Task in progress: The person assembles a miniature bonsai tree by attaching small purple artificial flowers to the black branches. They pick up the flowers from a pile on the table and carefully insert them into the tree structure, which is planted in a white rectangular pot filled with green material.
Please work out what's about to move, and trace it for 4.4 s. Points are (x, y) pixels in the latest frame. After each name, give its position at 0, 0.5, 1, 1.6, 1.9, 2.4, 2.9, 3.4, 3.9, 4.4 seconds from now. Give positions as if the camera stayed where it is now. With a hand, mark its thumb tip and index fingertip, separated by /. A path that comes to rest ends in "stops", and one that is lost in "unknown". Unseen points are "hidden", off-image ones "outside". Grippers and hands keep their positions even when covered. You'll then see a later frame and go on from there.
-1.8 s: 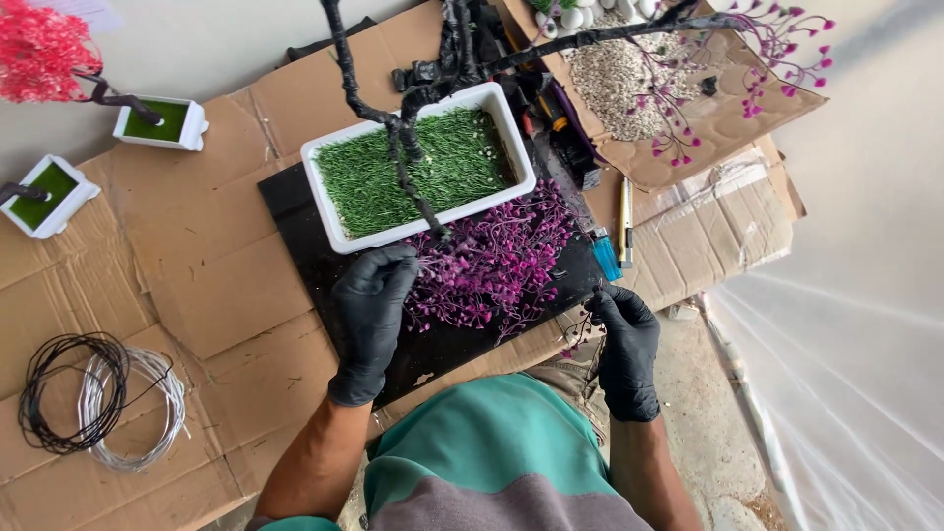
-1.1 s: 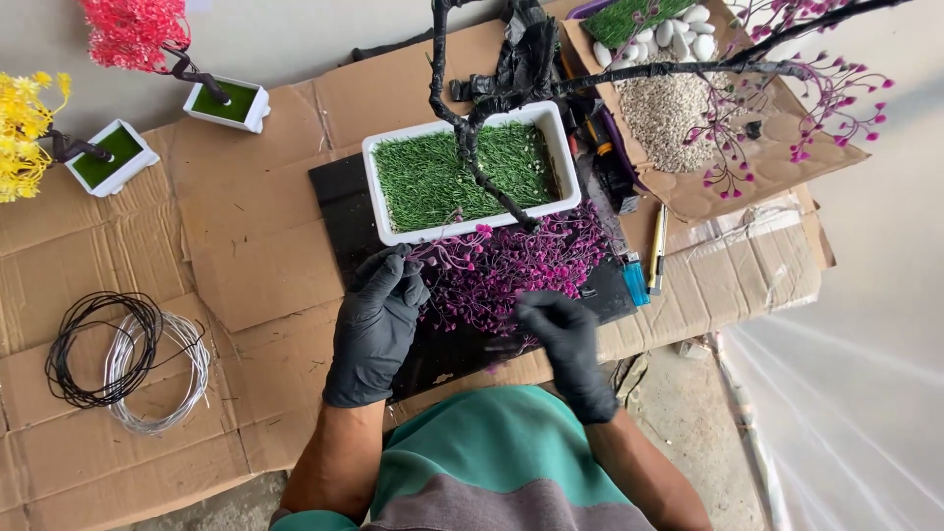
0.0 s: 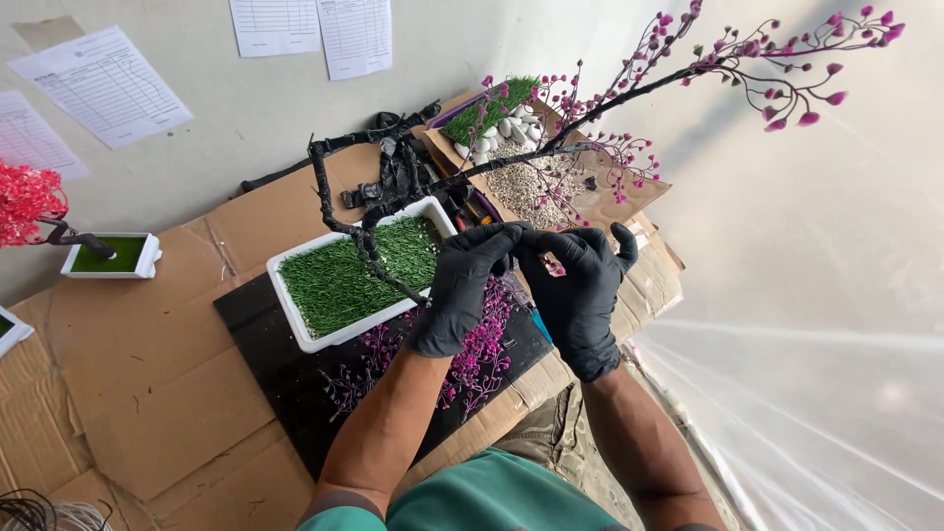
purple artificial flower sprig: (553, 261) (546, 203) (544, 194) (544, 192) (542, 191) (537, 190) (535, 187) (533, 186) (530, 187) (546, 195)
left hand: (521, 230)/(519, 230) (499, 175)/(501, 163) (496, 169)/(489, 170) (497, 170)/(489, 170) (497, 166)/(491, 167) (494, 157)/(493, 164) (502, 155)/(499, 157) (505, 155)/(500, 158) (509, 153)/(502, 155) (503, 167)/(500, 170)
right hand: (516, 237)/(524, 230) (527, 181)/(529, 182) (519, 176)/(522, 177) (519, 175)/(524, 178) (517, 173)/(522, 177) (511, 168)/(517, 170) (512, 165)/(515, 171) (511, 163)/(511, 167) (506, 163)/(506, 166) (515, 200)/(543, 169)

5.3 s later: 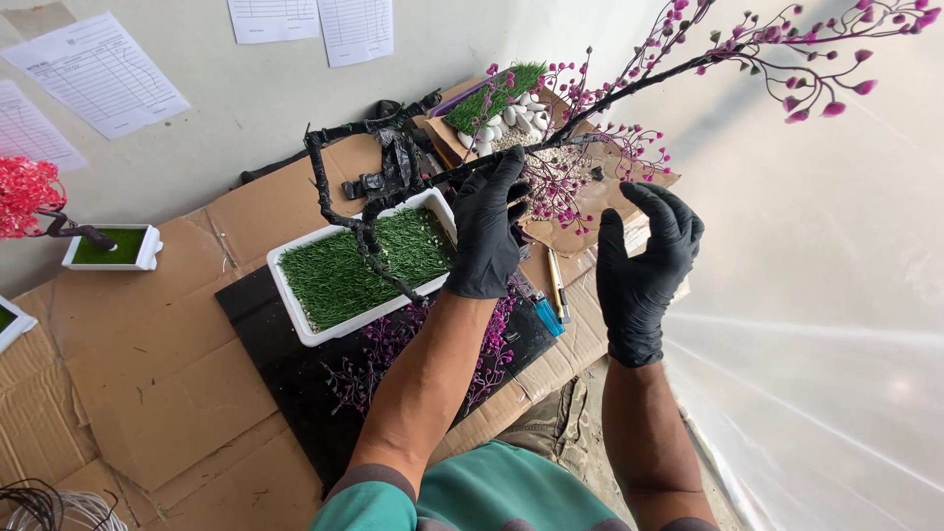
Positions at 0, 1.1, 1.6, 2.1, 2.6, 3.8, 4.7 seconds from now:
left hand: (523, 155)/(515, 164) (523, 179)/(526, 159) (494, 174)/(488, 168) (496, 167)/(489, 167) (493, 163)/(484, 166) (490, 168)/(482, 168) (534, 194)/(534, 179)
right hand: (607, 213)/(628, 187) (558, 206)/(576, 184) (535, 153)/(541, 147) (514, 158)/(517, 158) (503, 167)/(509, 164) (507, 165)/(515, 168) (584, 346)/(606, 322)

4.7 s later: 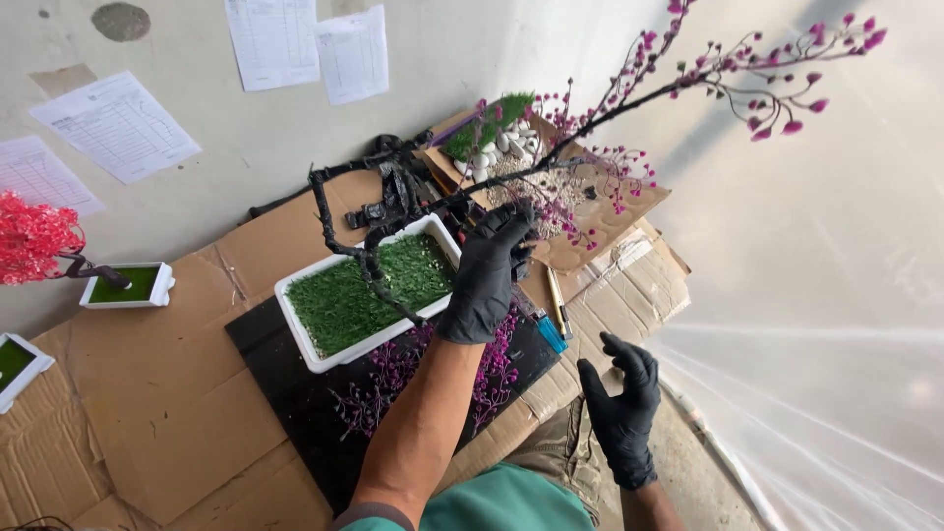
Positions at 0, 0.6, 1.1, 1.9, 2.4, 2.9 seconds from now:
purple artificial flower sprig: (556, 212) (547, 214) (554, 206) (548, 228) (548, 235) (537, 236)
left hand: (525, 219)/(525, 205) (517, 216)/(512, 211) (525, 211)/(519, 211) (489, 244)/(488, 228) (510, 190)/(521, 191) (514, 180)/(526, 187)
right hand: (584, 365)/(604, 340) (553, 271)/(588, 237) (580, 223)/(587, 220) (616, 245)/(622, 209) (519, 182)/(511, 176) (520, 175)/(512, 171)

